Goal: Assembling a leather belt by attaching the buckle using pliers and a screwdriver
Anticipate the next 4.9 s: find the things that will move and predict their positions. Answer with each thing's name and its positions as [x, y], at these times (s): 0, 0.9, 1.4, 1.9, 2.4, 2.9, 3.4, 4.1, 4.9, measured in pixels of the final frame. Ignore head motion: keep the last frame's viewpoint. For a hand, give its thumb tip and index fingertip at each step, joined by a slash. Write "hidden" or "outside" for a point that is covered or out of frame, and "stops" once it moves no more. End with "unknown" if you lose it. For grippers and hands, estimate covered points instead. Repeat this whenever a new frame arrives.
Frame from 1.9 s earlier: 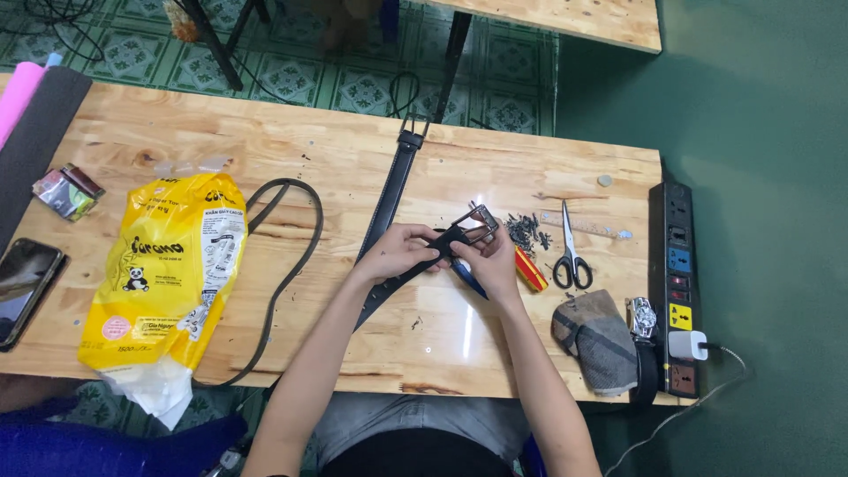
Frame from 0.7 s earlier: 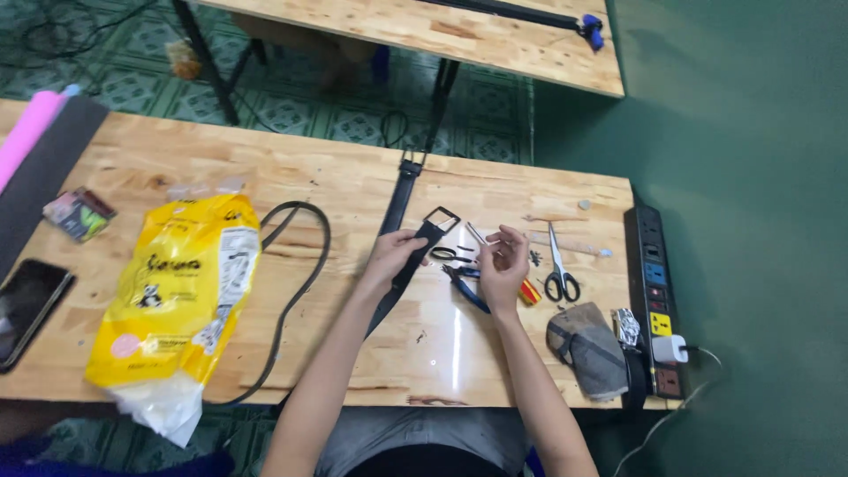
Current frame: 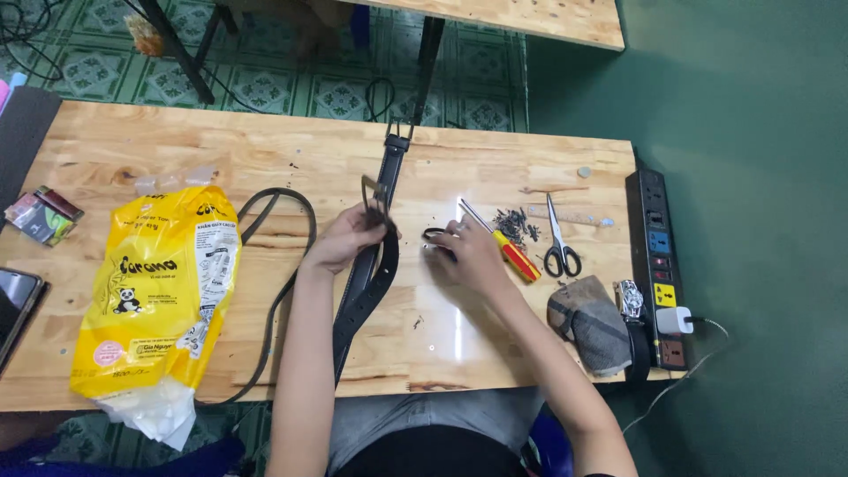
black leather belt with punched holes and metal buckle: [379, 276] [374, 290] [392, 265] [390, 262] [396, 257] [396, 255] [391, 248] [382, 271] [396, 254]
left hand: [390, 230]/[385, 216] [407, 266]/[411, 259] [421, 225]/[421, 214] [414, 215]/[415, 210] [423, 220]/[421, 213] [422, 214]/[424, 209] [420, 215]/[421, 205] [417, 215]/[423, 199] [423, 206]/[426, 197]
right hand: [438, 251]/[434, 244] [474, 237]/[477, 236] [467, 241]/[470, 242] [459, 248]/[461, 248] [457, 253]/[456, 254] [465, 233]/[465, 233] [456, 136]/[452, 119] [372, 179]/[397, 61] [468, 205]/[469, 193]

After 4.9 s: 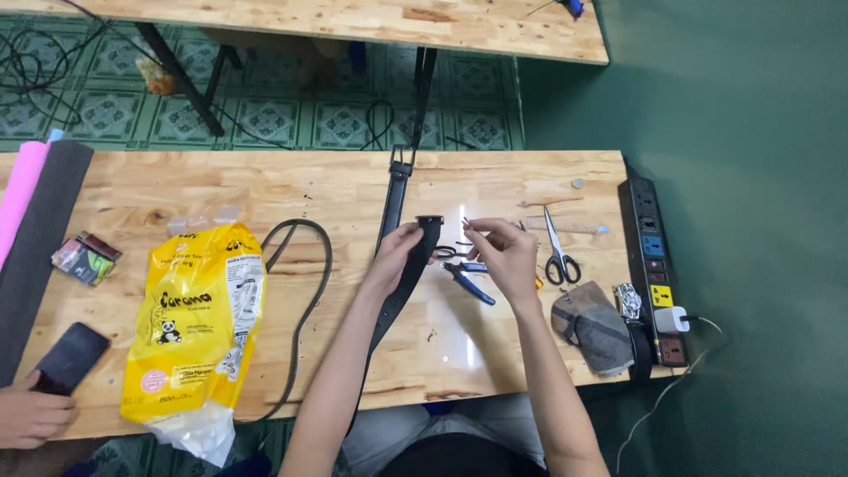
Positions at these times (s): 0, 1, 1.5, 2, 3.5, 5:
black leather belt with punched holes and metal buckle: [407, 278] [414, 284] [407, 293] [404, 298] [409, 288] [403, 289]
left hand: [429, 233]/[431, 224] [442, 255]/[440, 244] [434, 259]/[438, 245] [434, 253]/[436, 243] [440, 268]/[437, 253] [433, 259]/[424, 244]
right hand: [469, 233]/[470, 223] [449, 245]/[445, 241] [448, 250]/[446, 250] [444, 256]/[444, 249] [452, 251]/[456, 247] [437, 262]/[434, 255]

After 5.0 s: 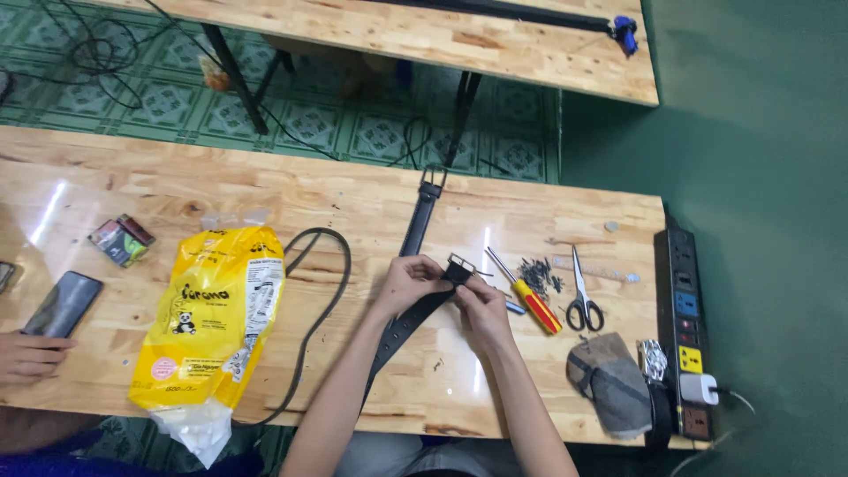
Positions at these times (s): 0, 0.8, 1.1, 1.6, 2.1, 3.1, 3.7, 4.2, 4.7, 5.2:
black leather belt with punched holes and metal buckle: [416, 313] [410, 322] [410, 323] [414, 318] [418, 311] [415, 292] [420, 296] [420, 299] stops
left hand: [451, 287]/[443, 270] [457, 288]/[451, 287] [457, 291]/[457, 288] [451, 276]/[450, 284] [451, 272]/[446, 277] [433, 248]/[438, 255] [446, 263]/[445, 271] [449, 262]/[447, 273] [450, 264]/[447, 272] [453, 273]/[447, 274]
right hand: [454, 290]/[452, 282] [467, 283]/[466, 282] [470, 282]/[468, 283] [470, 278]/[469, 276] [473, 282]/[471, 274] [476, 286]/[475, 284] [463, 274]/[456, 271] [457, 274]/[458, 269] stops

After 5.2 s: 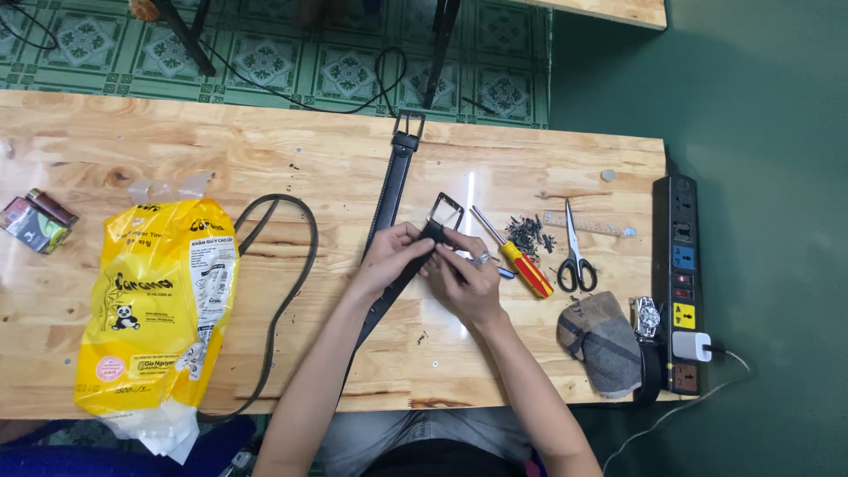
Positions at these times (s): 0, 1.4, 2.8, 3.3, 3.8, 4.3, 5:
left hand: [434, 244]/[428, 244] [420, 232]/[420, 217] [433, 244]/[432, 217] [432, 240]/[437, 226] [435, 240]/[442, 224] [435, 240]/[442, 226] [431, 234]/[437, 219]
right hand: [437, 250]/[436, 245] [462, 247]/[456, 243] [453, 254]/[448, 246] [496, 240]/[492, 246] [529, 280]/[534, 269] [542, 259]/[540, 255] [534, 242]/[536, 240]

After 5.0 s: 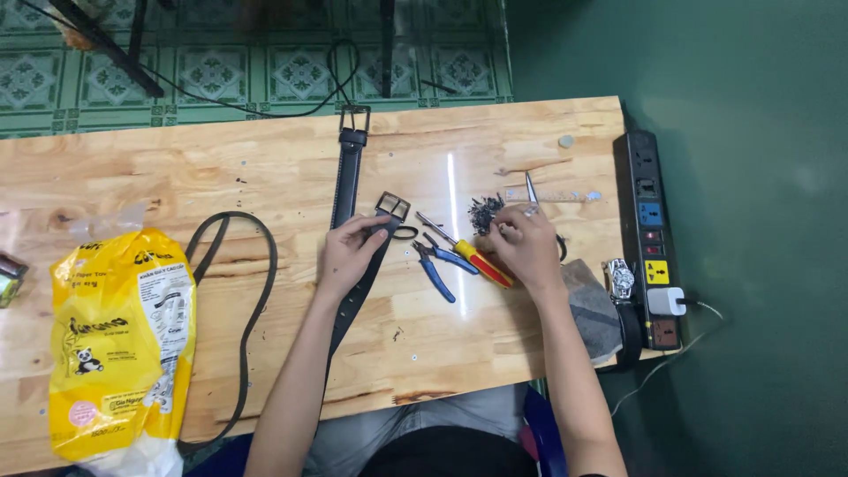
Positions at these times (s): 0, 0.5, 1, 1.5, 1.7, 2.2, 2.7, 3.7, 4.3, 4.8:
red and yellow screwdriver: [470, 254] [458, 254] hidden hidden hidden [509, 292] [522, 319] [512, 310] outside outside
right hand: [493, 224]/[493, 222] [438, 216]/[433, 209] [400, 218]/[402, 210] [409, 225]/[401, 215] [422, 213]/[415, 206] [526, 235]/[536, 232] [559, 299]/[557, 302] [556, 274]/[563, 279] [545, 444]/[557, 467] [454, 336]/[462, 362]

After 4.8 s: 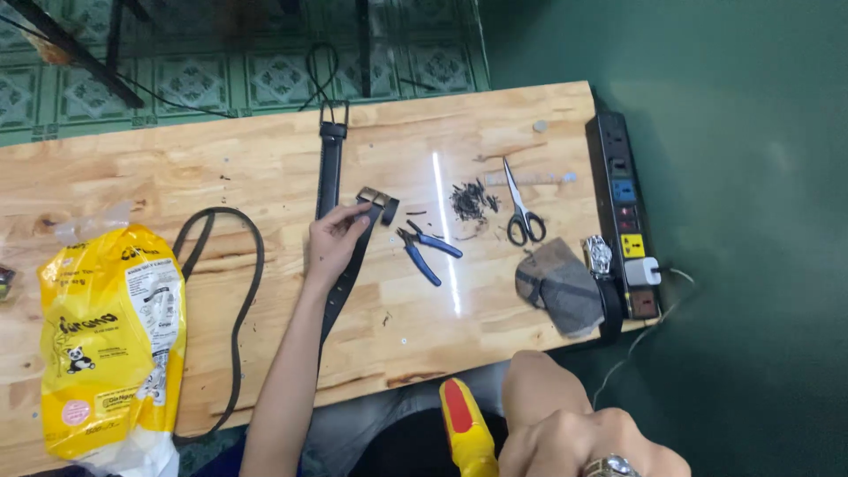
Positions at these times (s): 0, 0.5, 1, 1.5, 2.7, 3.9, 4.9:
black leather belt with punched holes and metal buckle: [350, 270] [348, 272] [346, 274] [347, 274] [347, 277] [365, 231] [364, 224]
red and yellow screwdriver: [468, 432] [495, 307] [506, 266] [505, 271] [500, 267] [430, 264] [425, 246]
left hand: [368, 221]/[370, 204] [367, 220]/[368, 205] [368, 220]/[368, 204] [368, 220]/[368, 205] [375, 229]/[372, 205] [374, 228]/[382, 214] [372, 228]/[382, 221]
right hand: [430, 289]/[439, 316] [506, 290]/[517, 299] [527, 250]/[539, 255] [521, 252]/[533, 266] [490, 267]/[511, 264] [433, 276]/[421, 259] [430, 256]/[426, 243]

